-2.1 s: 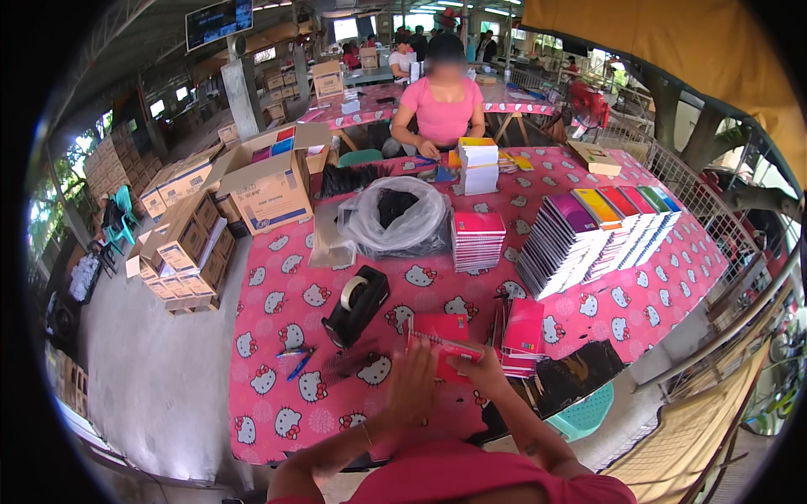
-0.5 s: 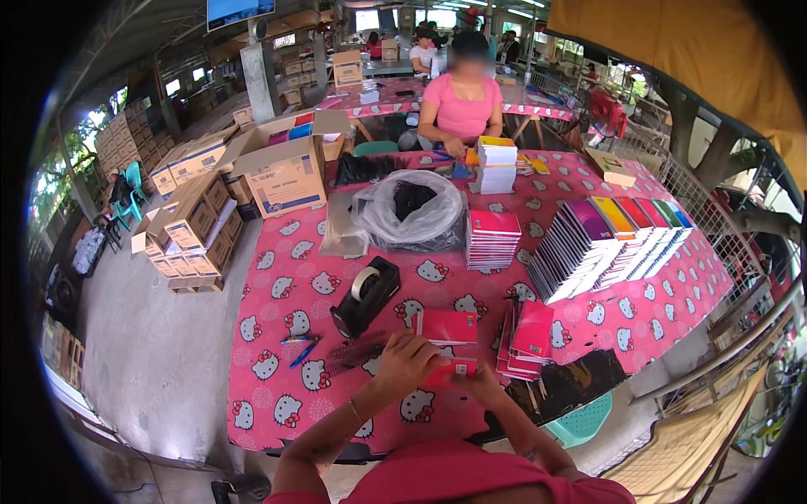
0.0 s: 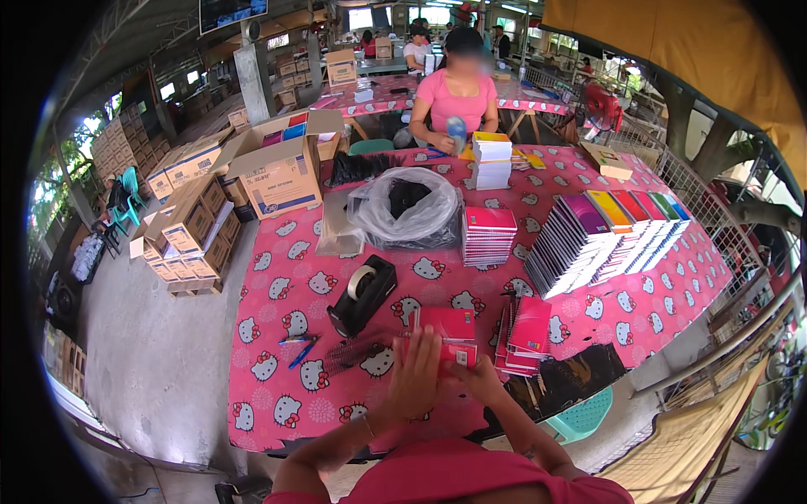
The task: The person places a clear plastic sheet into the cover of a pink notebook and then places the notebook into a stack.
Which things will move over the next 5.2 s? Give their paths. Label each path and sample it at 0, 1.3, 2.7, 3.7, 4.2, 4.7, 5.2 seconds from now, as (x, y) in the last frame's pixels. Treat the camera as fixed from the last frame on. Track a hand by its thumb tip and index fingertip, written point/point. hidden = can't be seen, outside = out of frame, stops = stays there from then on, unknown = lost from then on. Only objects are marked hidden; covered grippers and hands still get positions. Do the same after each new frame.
pink notebook: (444, 355) (442, 356) (442, 375) (530, 324) stops
pink notebook: (446, 323) (446, 323) (446, 323) (441, 322) (443, 371) (449, 364) (448, 364)
left hand: (454, 375)/(436, 338) (467, 370)/(458, 331) (452, 372)/(451, 364) (431, 346)/(439, 334) (422, 379)/(415, 356) (374, 346)/(373, 337) (409, 361)/(408, 355)
right hand: (451, 367)/(445, 359) (448, 369)/(442, 361) (467, 373)/(461, 364) (539, 321)/(552, 299) (453, 377)/(458, 366) (455, 369)/(460, 354) (455, 372)/(452, 360)

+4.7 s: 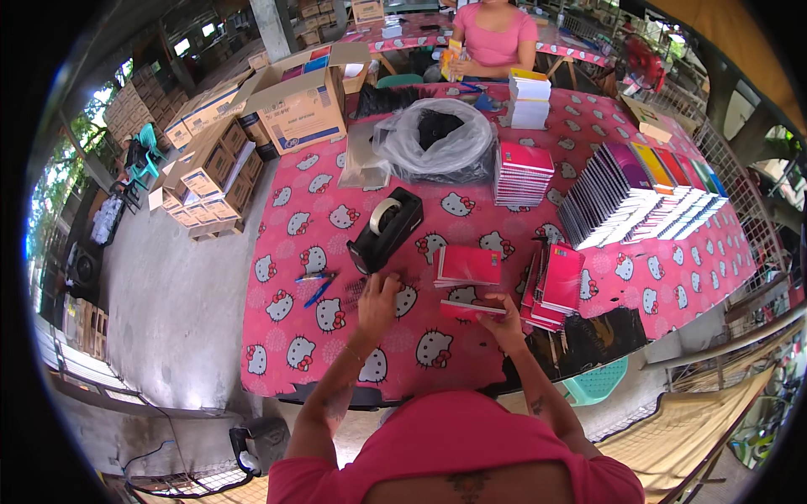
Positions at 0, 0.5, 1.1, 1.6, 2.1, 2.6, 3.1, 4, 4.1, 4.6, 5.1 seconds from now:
pink notebook: (473, 309) (472, 309) (470, 314) (476, 306) (475, 305) (476, 300) (467, 298) (466, 315) (467, 315) (472, 328) (563, 254)
thin spiral binding coil: hidden (419, 302) (436, 294) (462, 287) (472, 285) (476, 288) (468, 284) hidden hidden hidden hidden
left hand: (396, 284)/(396, 275) (432, 304)/(431, 296) (445, 309)/(447, 289) (461, 332)/(456, 292) (471, 328)/(465, 282) (477, 315)/(471, 271) (488, 337)/(487, 292) (481, 318)/(481, 307) (480, 318)/(482, 308) (486, 325)/(488, 314) (465, 283)/(472, 269)
right hand: (479, 315)/(485, 299) (478, 318)/(476, 305) (479, 318)/(476, 306) (481, 304)/(480, 290) (481, 306)/(481, 282) (481, 308)/(485, 275) (485, 300)/(508, 250) (489, 325)/(490, 303) (496, 324)/(493, 307) (502, 320)/(501, 317) (549, 291)/(555, 267)

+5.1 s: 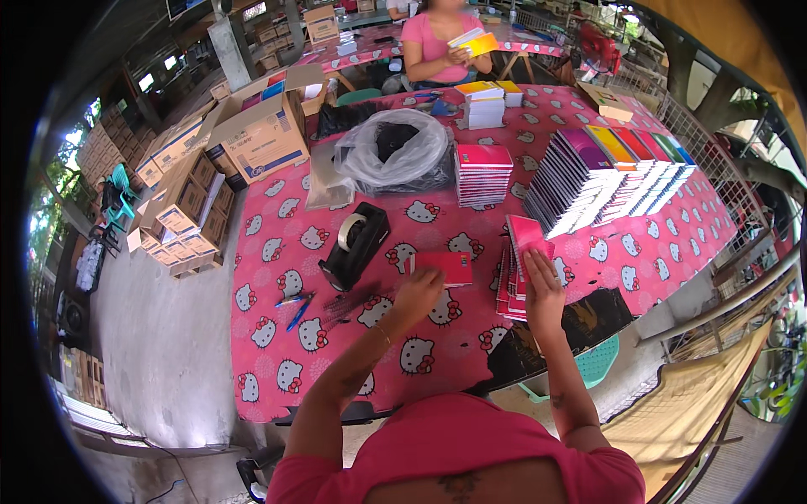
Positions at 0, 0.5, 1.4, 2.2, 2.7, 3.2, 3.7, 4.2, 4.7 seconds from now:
pink notebook: (441, 267) (446, 315) (443, 311) (445, 314) (448, 312) (446, 309) (441, 308) (446, 306) (446, 315)
thin spiral binding coil: hidden hidden (385, 306) (400, 302) (408, 300) (408, 299) (419, 293) (430, 296) (441, 300)
left hand: (439, 288)/(443, 273) (438, 319)/(442, 302) (398, 307)/(395, 297) (407, 311)/(406, 303) (412, 302)/(414, 298) (415, 308)/(415, 295) (435, 307)/(414, 267) (450, 312)/(430, 273) (453, 321)/(441, 291)
right hand: (521, 283)/(523, 259) (464, 323)/(463, 301) (451, 320)/(445, 307) (454, 318)/(449, 307) (459, 312)/(454, 301) (456, 312)/(450, 300) (454, 307)/(451, 292) (459, 303)/(456, 284) (453, 317)/(450, 298)

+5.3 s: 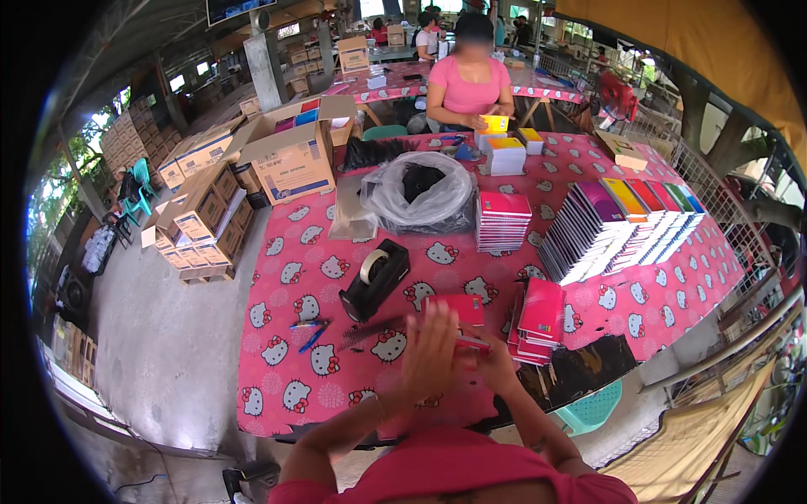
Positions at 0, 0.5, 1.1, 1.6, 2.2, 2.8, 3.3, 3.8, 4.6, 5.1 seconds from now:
pink notebook: (458, 345) (451, 339) (450, 354) (455, 352) (456, 360) (461, 339) (567, 304) (546, 304) stops
pink notebook: (459, 309) (459, 309) (459, 309) (459, 309) (459, 309) (459, 309) (459, 309) (453, 313) (460, 348) (455, 359)
left hand: (469, 362)/(456, 321) (479, 378)/(465, 332) (466, 374)/(467, 345) (471, 355)/(471, 341) (466, 363)/(467, 353) (472, 340)/(467, 333) (453, 329)/(455, 318) (446, 338)/(451, 326) (446, 353)/(454, 338) (438, 370)/(445, 348)
right hand: (468, 350)/(464, 322) (470, 347)/(468, 316) (462, 359)/(455, 347) (460, 359)/(456, 350) (486, 363)/(479, 354) (487, 346)/(497, 326) (586, 296)/(586, 284) (517, 316)/(531, 288) (472, 352)/(482, 330) (464, 364)/(466, 351)

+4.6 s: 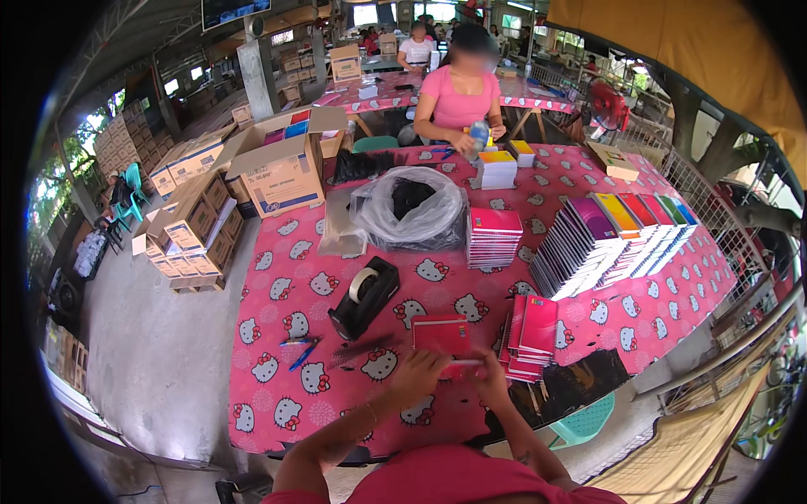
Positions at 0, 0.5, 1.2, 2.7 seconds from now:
left hand: (437, 370)/(446, 356) (430, 387)/(437, 365) (422, 369)/(424, 354) (420, 373)/(419, 360)
right hand: (464, 370)/(474, 347) (455, 381)/(457, 369) (479, 340)/(476, 275) (670, 380)/(682, 284)

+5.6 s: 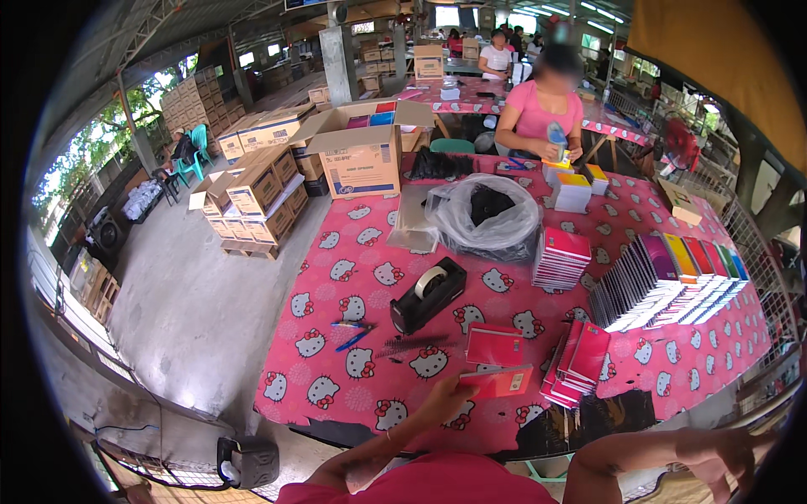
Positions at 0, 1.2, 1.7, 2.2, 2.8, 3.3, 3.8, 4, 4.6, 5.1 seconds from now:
thin spiral binding coil: hidden hidden hidden hidden (441, 367) (443, 367) (448, 364) (449, 363) (458, 371) (482, 360)
left hand: (476, 389)/(477, 374) (449, 374)/(451, 359) (416, 345)/(412, 341) (458, 384)/(458, 367) (451, 367)/(452, 357) (453, 367)/(454, 359) (456, 370)/(456, 362) (455, 368)/(457, 360) (467, 379)/(466, 370) (477, 402)/(476, 365)

